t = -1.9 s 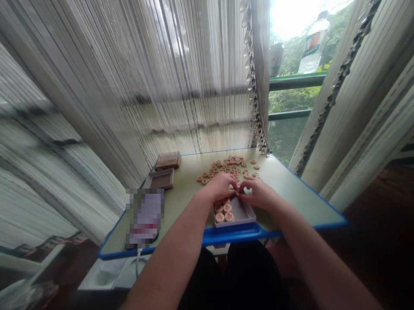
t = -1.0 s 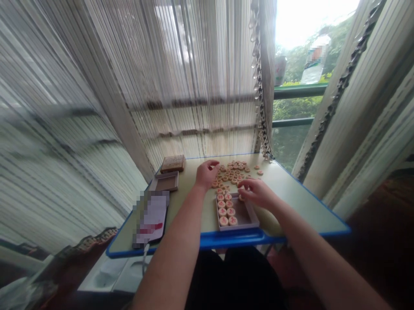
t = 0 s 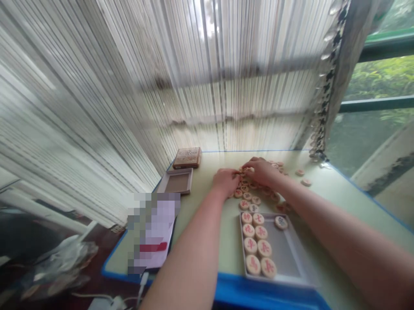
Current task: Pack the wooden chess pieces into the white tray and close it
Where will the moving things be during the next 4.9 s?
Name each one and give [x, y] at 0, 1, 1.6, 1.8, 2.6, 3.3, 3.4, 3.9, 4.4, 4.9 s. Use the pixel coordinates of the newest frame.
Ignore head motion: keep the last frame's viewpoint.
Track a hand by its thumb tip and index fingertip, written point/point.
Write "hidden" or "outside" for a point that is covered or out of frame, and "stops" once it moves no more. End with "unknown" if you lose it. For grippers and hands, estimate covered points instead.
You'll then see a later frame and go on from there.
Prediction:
round wooden chess piece with black character: hidden [245, 177] [245, 178] [244, 176] [278, 209] [284, 240] [285, 241] [285, 234] [288, 234] [290, 233]
left hand: [240, 175]/[240, 173] [243, 179]/[243, 178] [243, 179]/[243, 179] [243, 179]/[243, 179] [272, 201]/[269, 193] [296, 249]/[279, 242] [300, 254]/[281, 245] [312, 272]/[289, 257] [306, 250]/[289, 248] [307, 250]/[287, 247]
right hand: [246, 170]/[242, 168] [249, 178]/[247, 178] [248, 182]/[245, 178] [245, 182]/[244, 178] [282, 216]/[277, 208] [290, 247]/[285, 239] [292, 248]/[285, 238] [294, 247]/[286, 232] [293, 242]/[290, 236] [295, 242]/[293, 237]

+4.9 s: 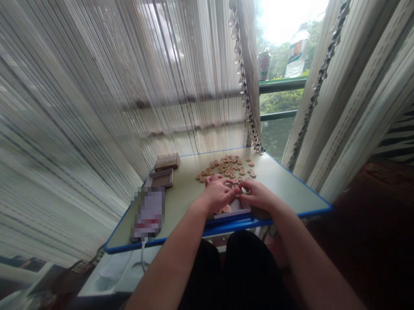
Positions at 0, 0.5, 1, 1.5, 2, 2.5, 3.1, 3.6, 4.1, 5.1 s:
left hand: [239, 191]/[236, 199] [237, 189]/[234, 197] [215, 173]/[217, 171] [207, 168]/[211, 166] [200, 173]/[206, 171] [208, 168]/[210, 166] [220, 166]/[220, 164] [217, 168]/[217, 169] [215, 170]/[217, 170] [221, 158]/[218, 152]
right hand: [240, 195]/[239, 194] [239, 195]/[239, 195] [237, 185]/[233, 183] [226, 167]/[225, 167] [226, 169]/[225, 169] [236, 164]/[234, 163] [231, 163]/[229, 164] [228, 166]/[225, 167] [226, 169]/[224, 171] [223, 166]/[224, 161]

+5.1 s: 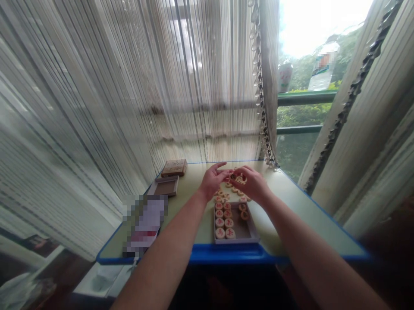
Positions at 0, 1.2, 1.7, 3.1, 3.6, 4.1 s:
round wooden chess piece with dark character: [233, 177] [240, 204] stops
left hand: [230, 172]/[228, 164] [239, 205]/[240, 203] [240, 204]/[240, 202] [223, 181]/[224, 174] [206, 173]/[207, 174] [206, 176]/[209, 177]
right hand: [232, 180]/[233, 174] [243, 208]/[243, 204] [243, 207]/[244, 204] [250, 183]/[249, 181] [228, 181]/[225, 179] [238, 175]/[236, 174]

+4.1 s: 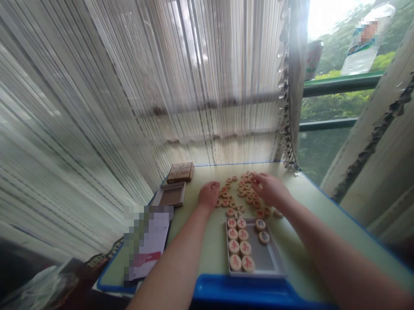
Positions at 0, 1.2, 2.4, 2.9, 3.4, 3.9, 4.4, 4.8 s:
round wooden chess piece with red character: hidden [236, 201] [259, 206] [265, 232] stops
left hand: [216, 183]/[219, 184] [231, 193]/[230, 190] [243, 195]/[247, 194] [259, 229]/[263, 229] [262, 233]/[266, 235] [245, 205]/[251, 207] [265, 226]/[267, 218] [263, 226]/[263, 219]
right hand: [254, 183]/[251, 180] [240, 201]/[236, 199] [259, 210]/[262, 208] [268, 239]/[270, 234] [269, 240]/[270, 234] [267, 241]/[267, 235] [272, 234]/[269, 231] [279, 226]/[275, 233]

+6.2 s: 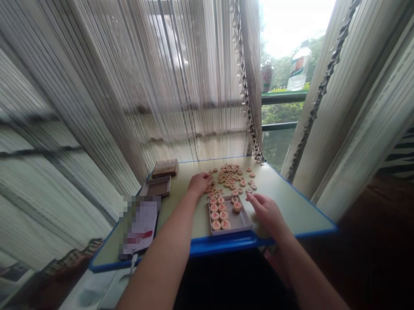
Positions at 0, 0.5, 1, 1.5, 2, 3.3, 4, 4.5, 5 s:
round wooden chess piece with red character: hidden hidden hidden hidden hidden [232, 164] [224, 162] [217, 175] [226, 182]
right hand: [248, 195]/[245, 203] [248, 165]/[244, 166] [250, 170]/[244, 168] [245, 171]/[241, 172] [240, 172]/[239, 172] [235, 171]/[233, 166] [234, 171]/[235, 169] [232, 180]/[233, 178] [227, 184]/[229, 183]

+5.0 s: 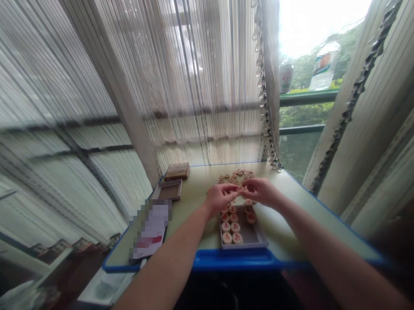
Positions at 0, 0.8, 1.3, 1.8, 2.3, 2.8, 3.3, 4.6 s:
round wooden chess piece with red character: [240, 189] [249, 205] [249, 207] [250, 207] [249, 208] hidden hidden hidden
left hand: [238, 195]/[239, 187] [245, 208]/[249, 205] [245, 210]/[249, 209] [244, 209]/[248, 207] [245, 207]/[245, 209] [244, 205]/[245, 206] [252, 212]/[254, 206] [228, 188]/[229, 187]
right hand: [241, 192]/[243, 190] [249, 208]/[251, 206] [250, 210]/[249, 206] [251, 211]/[250, 207] [251, 218]/[249, 212] [253, 220]/[247, 215] [255, 225]/[249, 219] [261, 212]/[258, 207]

